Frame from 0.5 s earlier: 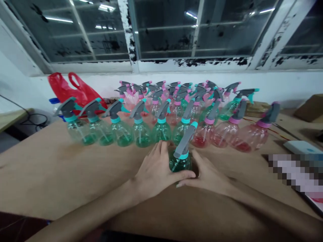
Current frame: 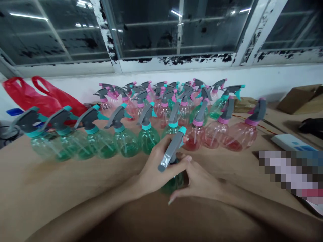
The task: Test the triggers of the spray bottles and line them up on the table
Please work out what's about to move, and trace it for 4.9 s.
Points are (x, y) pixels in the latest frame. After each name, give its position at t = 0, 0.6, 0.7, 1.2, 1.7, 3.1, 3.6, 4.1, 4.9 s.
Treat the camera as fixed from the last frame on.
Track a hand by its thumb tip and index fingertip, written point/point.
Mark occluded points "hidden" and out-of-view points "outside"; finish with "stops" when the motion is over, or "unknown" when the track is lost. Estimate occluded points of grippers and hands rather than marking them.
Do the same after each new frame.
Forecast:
green spray bottle with grey and teal trigger: (172, 169) (168, 165) (168, 165) (167, 166) hidden (167, 164) (166, 166) (166, 164) (167, 163)
left hand: (189, 158)/(187, 141) (179, 153)/(182, 142) (179, 153)/(182, 142) (176, 153)/(181, 144) unknown
right hand: (170, 203)/(165, 158) (190, 180)/(184, 160) stops

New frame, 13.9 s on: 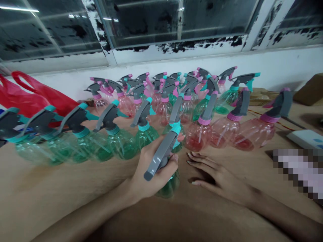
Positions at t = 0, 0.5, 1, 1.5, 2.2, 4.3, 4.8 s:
green spray bottle with grey and teal trigger: (165, 167) (165, 168) (165, 170) (165, 172) (146, 185) (20, 159) (15, 153)
green spray bottle with grey and teal trigger: (28, 145) (28, 145) (28, 145) (28, 145) (28, 145) (21, 161) outside
left hand: (173, 157)/(177, 156) (175, 155)/(178, 154) (181, 158)/(178, 141) (180, 162)/(169, 137) (150, 194)/(145, 173) (9, 158)/(6, 152) outside
right hand: (196, 183)/(188, 162) (196, 183)/(188, 162) (195, 183)/(187, 162) (195, 183)/(187, 163) (188, 188)/(180, 167) (13, 152)/(13, 144) outside

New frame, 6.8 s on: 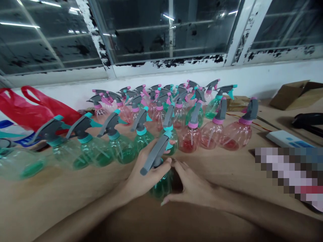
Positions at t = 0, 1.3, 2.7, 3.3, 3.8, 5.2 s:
green spray bottle with grey and teal trigger: (160, 172) (151, 168) (151, 166) stops
left hand: (171, 159)/(174, 145) (156, 160)/(168, 145) (160, 155)/(164, 145) (160, 154)/(163, 146) (160, 155)/(163, 151) (160, 157)/(166, 144)
right hand: (164, 208)/(162, 163) (183, 187)/(176, 166) (184, 187)/(175, 169) stops

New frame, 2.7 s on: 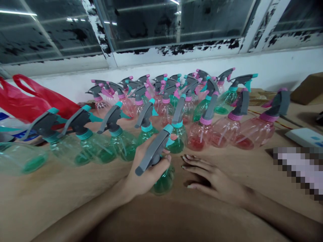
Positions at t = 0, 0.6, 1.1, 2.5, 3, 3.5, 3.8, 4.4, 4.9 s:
left hand: (169, 154)/(173, 144) (168, 154)/(171, 144) (169, 154)/(173, 150) (170, 157)/(175, 142) (167, 160)/(175, 139) (165, 161)/(179, 140) (166, 162)/(183, 139) (173, 155)/(178, 140) (173, 155)/(177, 139)

